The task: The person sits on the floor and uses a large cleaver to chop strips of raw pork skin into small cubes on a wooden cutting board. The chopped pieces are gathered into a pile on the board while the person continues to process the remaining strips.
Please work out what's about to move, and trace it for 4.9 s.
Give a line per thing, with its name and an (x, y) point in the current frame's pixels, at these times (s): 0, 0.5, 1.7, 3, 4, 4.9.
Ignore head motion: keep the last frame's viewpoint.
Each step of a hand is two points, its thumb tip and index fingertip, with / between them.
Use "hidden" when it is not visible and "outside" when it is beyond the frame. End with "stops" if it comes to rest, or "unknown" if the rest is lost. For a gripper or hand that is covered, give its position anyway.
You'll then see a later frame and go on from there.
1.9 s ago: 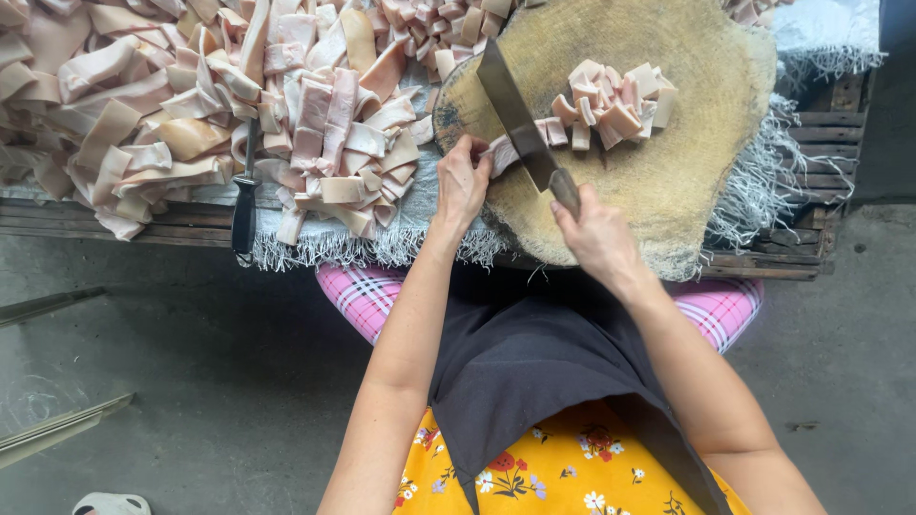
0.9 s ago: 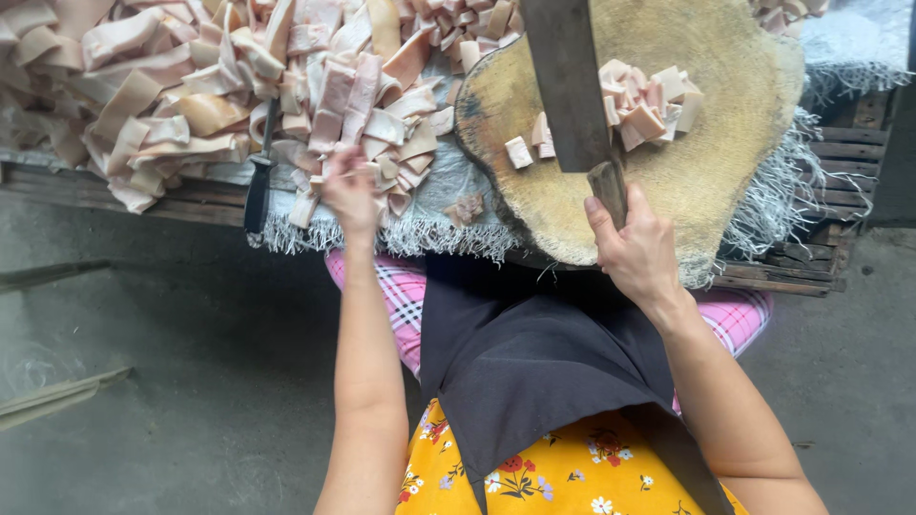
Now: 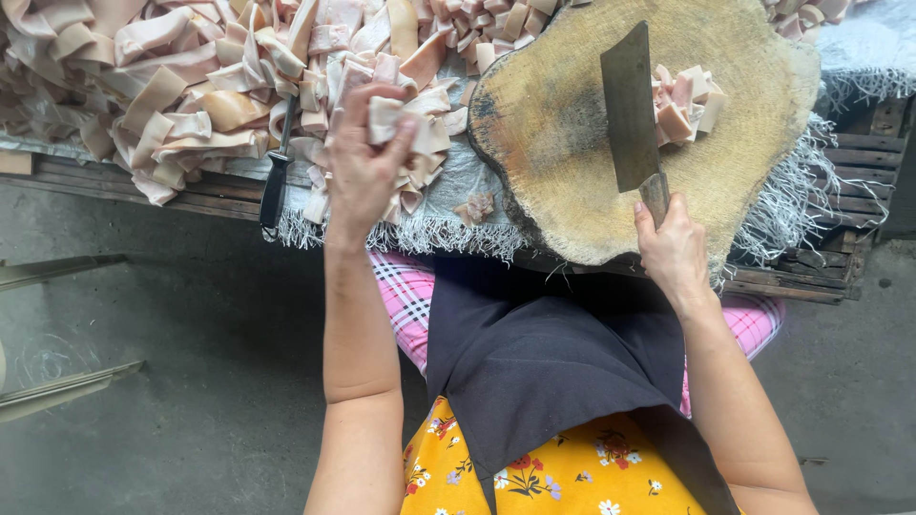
large cleaver with wooden handle: (634, 120) (631, 113) (570, 105) (617, 84) (547, 115) (633, 127)
long pale pork skin strip: (386, 119) (543, 148) (521, 153) (535, 151) (520, 160) hidden
left hand: (413, 122)/(402, 99) (499, 158)/(486, 153) (477, 163)/(475, 156) (515, 154)/(508, 152) (508, 158)/(503, 140) (393, 166)/(386, 156)
right hand: (637, 202)/(659, 213) (641, 202)/(658, 205) (593, 194)/(611, 193) (616, 180)/(633, 184) (577, 204)/(595, 206) (637, 211)/(656, 217)

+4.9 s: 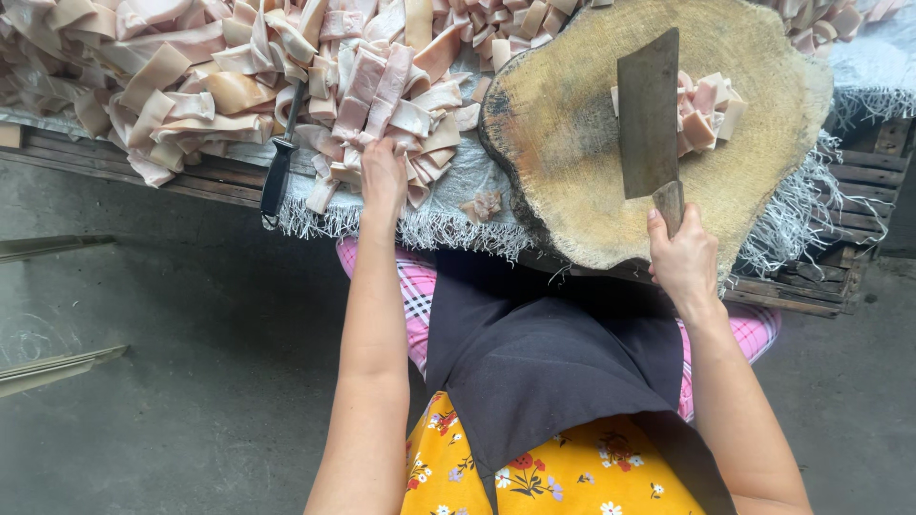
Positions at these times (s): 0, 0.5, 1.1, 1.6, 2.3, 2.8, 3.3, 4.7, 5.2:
large cleaver with wooden handle: (651, 126) (647, 123) (650, 126) (663, 70) (570, 109) (592, 84) (624, 82) (625, 117) (673, 82)
pile of pork skin cubes: (701, 112) (701, 112) (701, 112) (701, 112) (701, 112) (701, 112) (701, 112) (689, 112) (724, 108)
pale pink pork skin strip: hidden (374, 149) (512, 107) (553, 140) (551, 142) (549, 147) (546, 150) hidden hidden
cream pork skin strip: (385, 189) (385, 189) (385, 189) (385, 189) (385, 189) (385, 189) (385, 189) (427, 151) (564, 145)
left hand: (403, 155)/(396, 144) (402, 161)/(386, 138) (489, 104)/(481, 65) (521, 146)/(513, 134) (522, 146)/(519, 136) (527, 148)/(525, 137) (526, 150)/(526, 134) (415, 176)/(422, 164) (522, 151)/(517, 148)
right hand: (650, 210)/(668, 217) (645, 208)/(671, 209) (648, 209)/(670, 215) (644, 172)/(663, 167) (595, 191)/(619, 185) (598, 188)/(619, 181) (612, 190)/(629, 186) (631, 205)/(657, 203) (660, 184)/(677, 176)

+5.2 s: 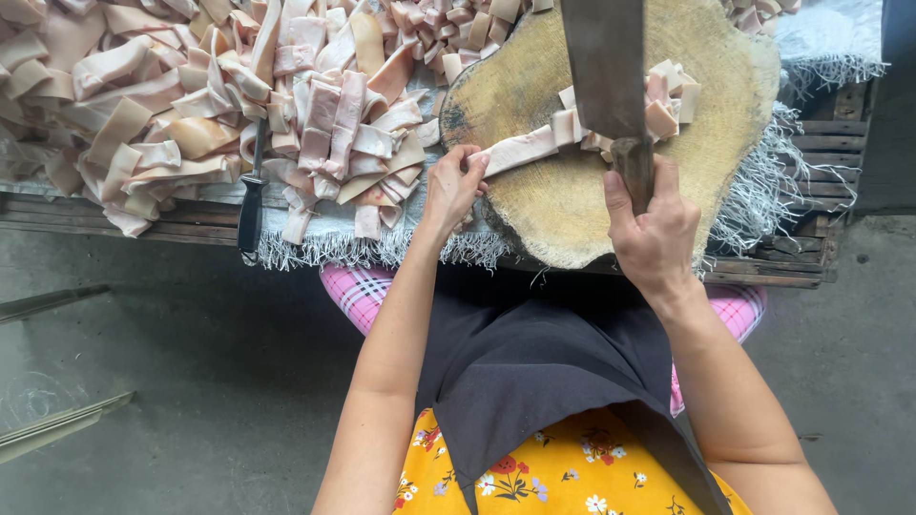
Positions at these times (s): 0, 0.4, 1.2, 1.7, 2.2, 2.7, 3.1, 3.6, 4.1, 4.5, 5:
large cleaver with wooden handle: (611, 79) (553, 107) (597, 73) (559, 85) (496, 128) (495, 147) (582, 130) (595, 122) (584, 120) (540, 109) (563, 73)
pile of pork skin cubes: (660, 103) (660, 103) (660, 103) (660, 103) (660, 103) (660, 103) (608, 119) (632, 108) stops
cream pork skin strip: (518, 149) (510, 158) (518, 153) (510, 156) (494, 167) hidden hidden hidden hidden hidden hidden
wide pork skin strip: (384, 167) (384, 167) (384, 167) (384, 167) (384, 167) (384, 167) (377, 166) (383, 138) (497, 158) stops
left hand: (483, 157)/(479, 154) (482, 161)/(474, 158) (495, 157)/(491, 155) (489, 156)/(489, 149) (489, 168)/(482, 158) (397, 196)/(391, 179) (405, 155)/(391, 134) (369, 139)/(350, 92) (450, 174)/(441, 162) (449, 177)/(443, 169) (453, 172)/(449, 162)
right hand: (610, 180)/(628, 170) (581, 188)/(600, 187) (594, 179)/(616, 171) (577, 190)/(594, 186) (536, 206)/(556, 199) (536, 236)/(554, 225) (596, 213)/(620, 211) (607, 205)/(631, 211) (602, 202)/(620, 197) (565, 188)/(589, 179) (568, 175)/(590, 169)

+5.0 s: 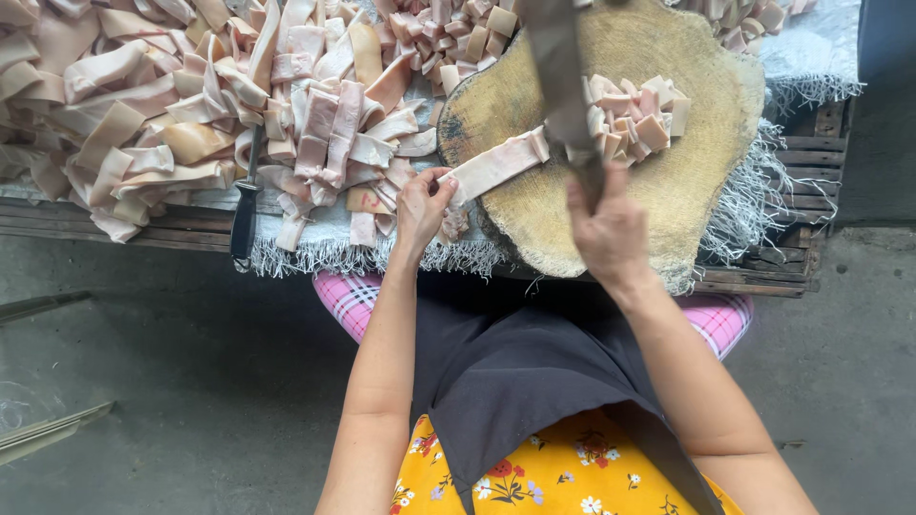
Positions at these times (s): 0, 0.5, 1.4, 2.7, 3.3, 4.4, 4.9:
large cleaver with wooden handle: (563, 86) (604, 77) (525, 141) (562, 119) (541, 99) (552, 100) (484, 126)
wide pork skin strip: (492, 167) (489, 169) (490, 171) (503, 143) (490, 191) (497, 172) (492, 178)
left hand: (453, 180)/(448, 171) (460, 179)/(456, 169) (471, 172)/(467, 163) (512, 159)/(492, 134) (491, 166)/(482, 143) (449, 165)/(437, 147) (484, 174)/(478, 163)
right hand: (567, 184)/(589, 178) (592, 182)/(608, 175) (559, 220)/(580, 211) (583, 213)/(596, 213) (568, 186)/(583, 189) (562, 207)/(578, 199) (522, 200)/(545, 190)

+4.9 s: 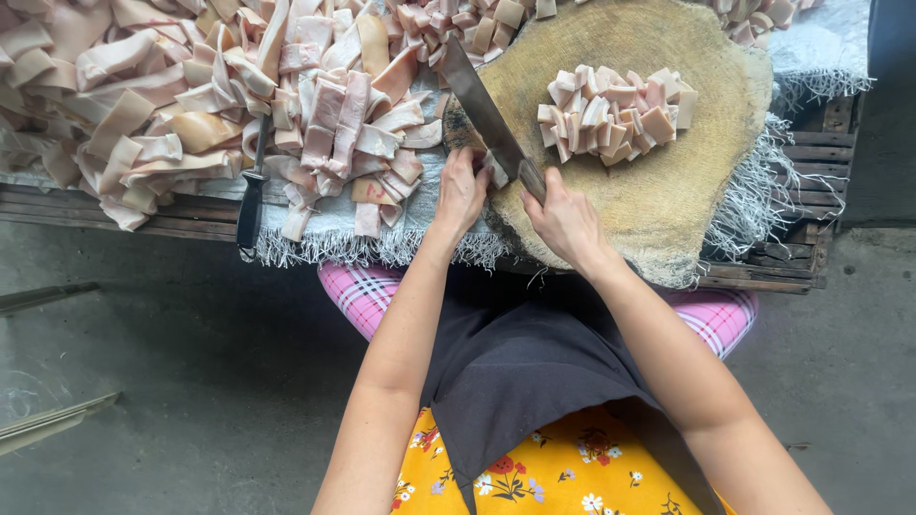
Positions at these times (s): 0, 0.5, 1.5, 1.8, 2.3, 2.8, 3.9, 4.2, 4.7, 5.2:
large cleaver with wooden handle: (488, 117) (486, 78) (528, 103) (524, 142) (601, 113) (611, 116) (546, 108) (561, 72) (570, 76) (551, 83)
pile of pork skin cubes: (618, 113) (618, 113) (618, 113) (618, 113) (648, 95) stops
wide pork skin strip: (495, 170) (512, 162) (508, 146) hidden hidden hidden hidden hidden hidden hidden
white pork skin strip: (378, 142) (378, 142) (378, 142) (378, 142) (378, 142) (393, 129) (500, 154) stops
left hand: (487, 167)/(482, 155) (494, 178)/(490, 169) (502, 155)/(496, 127) (424, 153)/(413, 124) (376, 157)/(358, 157) (392, 125)/(396, 115) (477, 155)/(467, 149) (479, 154)/(476, 147) (486, 153)/(486, 145) (489, 155)/(485, 150)
right hand: (525, 193)/(548, 184) (521, 156)/(536, 154) (560, 184)/(578, 179) (574, 241)/(591, 232) (613, 199)/(640, 197) (620, 201)/(646, 200) (576, 193)/(591, 189) (568, 177)/(586, 172) (575, 183)/(592, 178) (574, 196)/(589, 190)

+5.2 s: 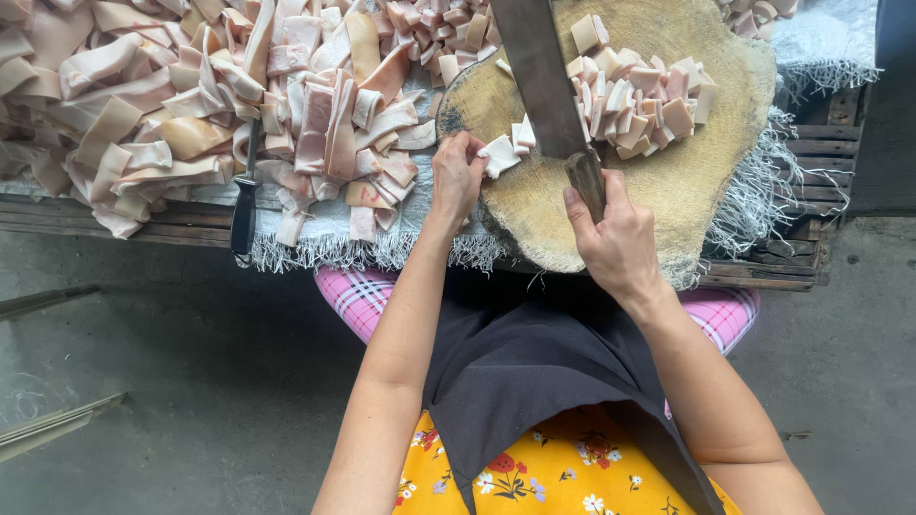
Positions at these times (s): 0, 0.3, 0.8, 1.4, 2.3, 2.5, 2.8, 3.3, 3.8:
large cleaver with wooden handle: (544, 86) (496, 135) (494, 124) (590, 124) (574, 89) (565, 84) (549, 101) (540, 124) (517, 139)
long pink pork skin strip: (341, 124) (341, 124) (341, 124) (329, 136) (509, 164) (500, 171) (494, 175) (496, 174) (516, 169)
left hand: (485, 157)/(481, 152) (476, 158)/(478, 146) (357, 157)/(349, 133) (363, 158)/(365, 162) (483, 195)/(474, 157) (465, 180)/(454, 157) (464, 179)/(458, 171) (474, 173)/(470, 165) (484, 170)/(480, 164)
right hand: (570, 200)/(586, 193) (536, 210)/(557, 207) (539, 224)/(557, 216) (599, 209)/(617, 215) (597, 196)/(614, 187) (574, 192)/(591, 185) (579, 195)/(596, 188) (572, 209)/(590, 201) (551, 214)/(571, 208)

